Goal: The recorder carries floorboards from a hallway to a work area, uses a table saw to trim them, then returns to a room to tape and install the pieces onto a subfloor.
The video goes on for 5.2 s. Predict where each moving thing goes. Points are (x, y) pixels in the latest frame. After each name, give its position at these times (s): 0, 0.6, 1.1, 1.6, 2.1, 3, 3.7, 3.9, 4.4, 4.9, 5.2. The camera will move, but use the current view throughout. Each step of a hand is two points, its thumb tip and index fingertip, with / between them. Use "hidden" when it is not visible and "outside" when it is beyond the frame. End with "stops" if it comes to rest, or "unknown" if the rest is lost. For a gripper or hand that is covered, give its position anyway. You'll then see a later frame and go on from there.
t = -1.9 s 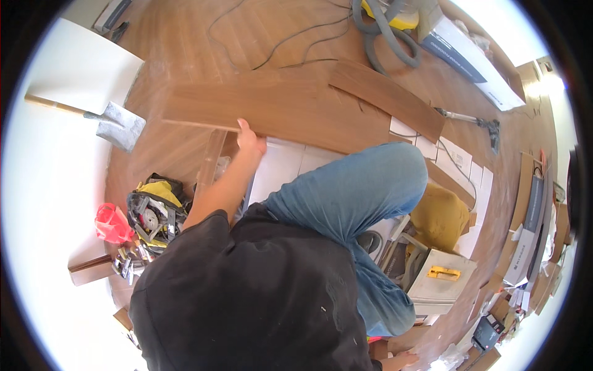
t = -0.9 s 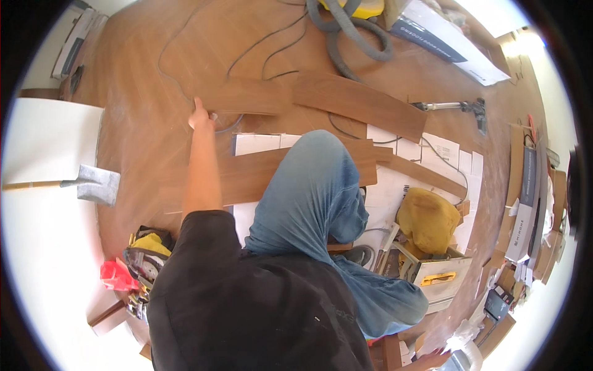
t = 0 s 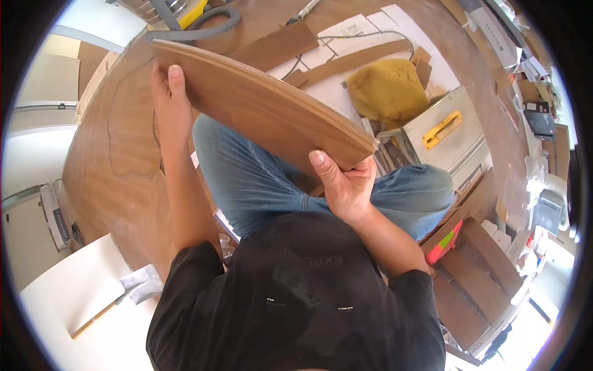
short brown floorboard with grooved back: (264, 109) (240, 157) (246, 161) (248, 159) (240, 161) (232, 170) (239, 177) (236, 177) (225, 173) (228, 162) (226, 166)
clear plastic film: hidden hidden hidden hidden hidden hidden (289, 226) (286, 217) (275, 202) (270, 203) (267, 203)
left hand: (177, 66)/(169, 60) (191, 71)/(200, 79) (203, 68)/(205, 75) (202, 67)/(205, 80) (181, 75)/(198, 85) (159, 93)/(182, 96) (162, 97)/(189, 104) (161, 97)/(189, 105) (153, 103)/(189, 106) (149, 89)/(182, 83) (158, 82)/(192, 91)
right hand: (310, 155)/(319, 132) (315, 205)/(310, 189) (321, 204)/(320, 196) (322, 206)/(322, 200) (312, 215)/(310, 211) (293, 240)/(294, 226) (298, 224)/(300, 216) (296, 212)/(300, 205) (290, 187)/(296, 182) (276, 189)/(266, 191) (269, 184)/(266, 188)

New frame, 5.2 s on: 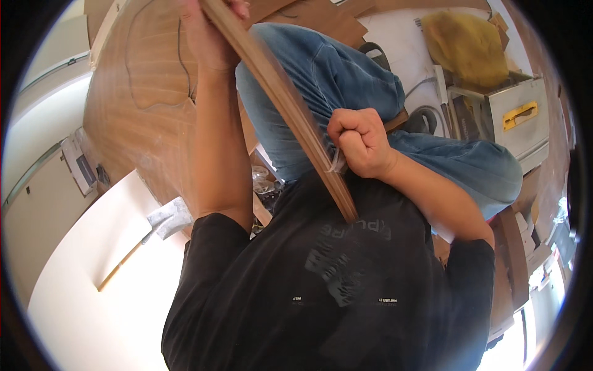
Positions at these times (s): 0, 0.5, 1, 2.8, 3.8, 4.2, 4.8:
short brown floorboard with grooved back: (283, 107) (278, 108) (270, 110) (272, 103) (253, 27) (260, 31) (259, 14)
clear plastic film: (337, 161) (335, 122) (331, 70) hidden (556, 231) (526, 216) (524, 201)
left hand: outside/(230, 3) (170, 1)/(228, 11) (161, 10)/(224, 18) (192, 18)/(232, 1) outside outside outside
right hand: (342, 136)/(337, 141) (357, 73)/(352, 78) (373, 21)/(365, 25) unknown

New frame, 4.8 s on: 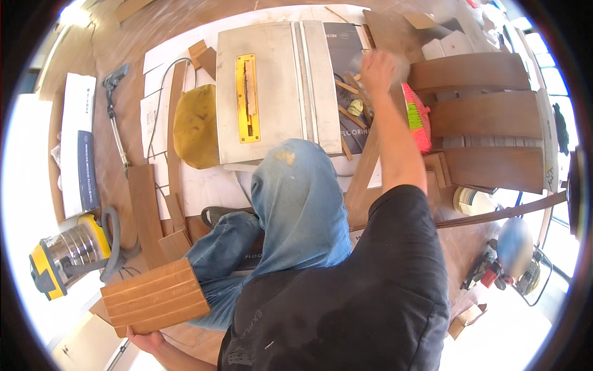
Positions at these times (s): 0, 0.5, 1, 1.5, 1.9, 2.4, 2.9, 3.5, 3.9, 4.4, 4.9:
long brown floorboard: (181, 241) (181, 241) (181, 241) (181, 241) (181, 241) (181, 241) (206, 300) outside hidden outside outside
short brown floorboard with grooved back: (155, 297) (156, 291) (159, 284) (147, 298) (150, 291) outside (116, 38) hidden hidden outside outside
clear plastic film: (385, 67) (368, 105) (371, 109) hidden hidden hidden hidden hidden hidden hidden hidden
left hand: (127, 323)/(127, 313) (126, 318)/(126, 308) (130, 311)/(131, 300) (129, 323)/(126, 308) (116, 321)/(115, 295) (208, 301)/(190, 304) (225, 307)/(214, 308) outside unknown
right hand: (369, 55)/(375, 56) (335, 110)/(349, 105) (342, 138)/(344, 126) (383, 123)/(385, 109) (195, 286)/(186, 257) outside (128, 29)/(134, 19) unknown

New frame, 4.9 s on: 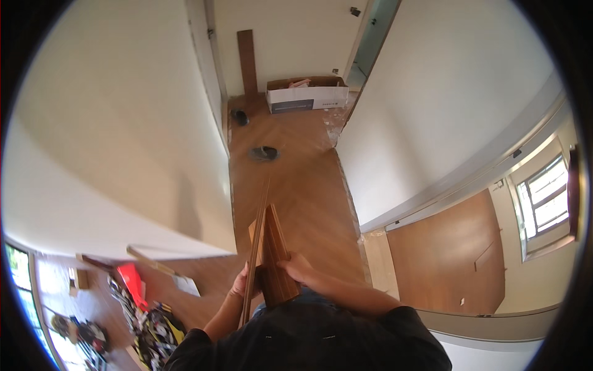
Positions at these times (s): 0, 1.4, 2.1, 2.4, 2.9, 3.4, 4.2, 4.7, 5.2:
long brown floorboard: (255, 255) (305, 41) (382, 47) (401, 52) (426, 60) (435, 65) (460, 92) (464, 103) (461, 101)
short brown floorboard with grooved back: (274, 258) (311, 63) (377, 59) (398, 64) (424, 71) (431, 76) (459, 97) (479, 126) (481, 138)
left hand: (245, 262)/(265, 266) (306, 51)/(307, 54) (377, 46)/(377, 48) (397, 51)/(396, 52) (422, 58)/(422, 60) (433, 67)/(433, 69) (460, 89)/(460, 92) (465, 99)/(463, 102) (462, 99)/(458, 97)
right hand: (278, 261)/(283, 259) (337, 80)/(339, 85) (375, 75)/(374, 78) (397, 80)/(395, 83) (422, 83)/(420, 85) (435, 84)/(434, 86) (466, 96)/(463, 93) (482, 126)/(479, 126) (486, 139)/(484, 139)

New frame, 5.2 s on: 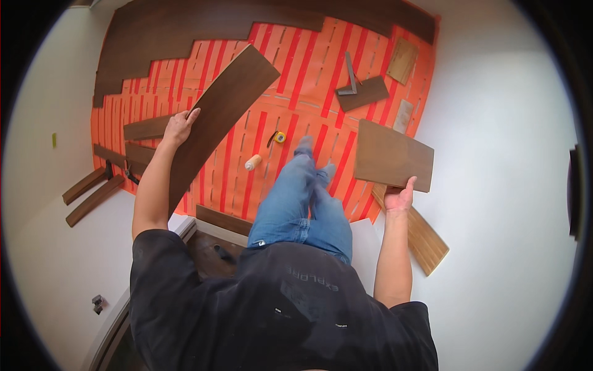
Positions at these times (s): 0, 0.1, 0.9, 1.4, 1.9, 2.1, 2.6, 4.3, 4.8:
long brown floorboard: (209, 121) (235, 87) (276, 77) (287, 81) (296, 74) (324, 88) stops
short brown floorboard with grooved back: (394, 156) (393, 141) (330, 57) (322, 55) stops
floorboard offcut with pale underside: (402, 60) (402, 60) (402, 60) (402, 60) (402, 60) (406, 64) (397, 56) (239, 105) (239, 105)
left hand: (200, 109)/(193, 116) (212, 98)/(204, 106) (266, 94)/(264, 102) (264, 103)/(261, 108) (263, 108)/(253, 108) (268, 103)/(262, 102) (309, 80)/(307, 83) (252, 121)/(253, 121) (288, 141)/(279, 137)
right hand: (415, 178)/(405, 169) (414, 162)/(406, 156) (346, 64)/(341, 64) (328, 60)/(328, 61) (389, 69)/(397, 74) (404, 73)/(415, 83) (404, 69)/(407, 69) (366, 106)/(365, 101) (354, 97)/(352, 92)

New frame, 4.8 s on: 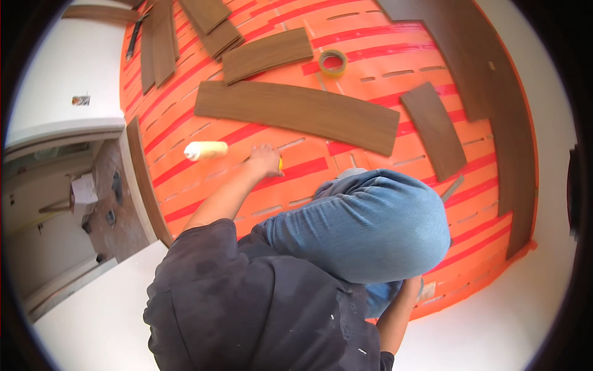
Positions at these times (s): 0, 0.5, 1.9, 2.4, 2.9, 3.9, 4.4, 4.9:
roll of yellowish tape: (333, 63) (339, 71) (502, 227) (501, 214) (507, 235) (510, 192) (512, 192) (516, 192)
dark brown floorboard offcut: (421, 235) (421, 235) (421, 235) (419, 235) (430, 283) (415, 259) (394, 249) (433, 276)
left hand: (279, 172)/(275, 154) (346, 77)/(340, 73) (479, 221)/(492, 211) (478, 207)/(487, 198) (487, 225)/(497, 215) (489, 191)/(496, 176) stops
right hand: (415, 234)/(419, 224) (409, 272)/(419, 267) (426, 287)/(428, 291) (420, 239)/(410, 253) (435, 269)/(435, 269) (416, 245)/(411, 236) (393, 225)/(385, 224) (431, 204)/(439, 212)

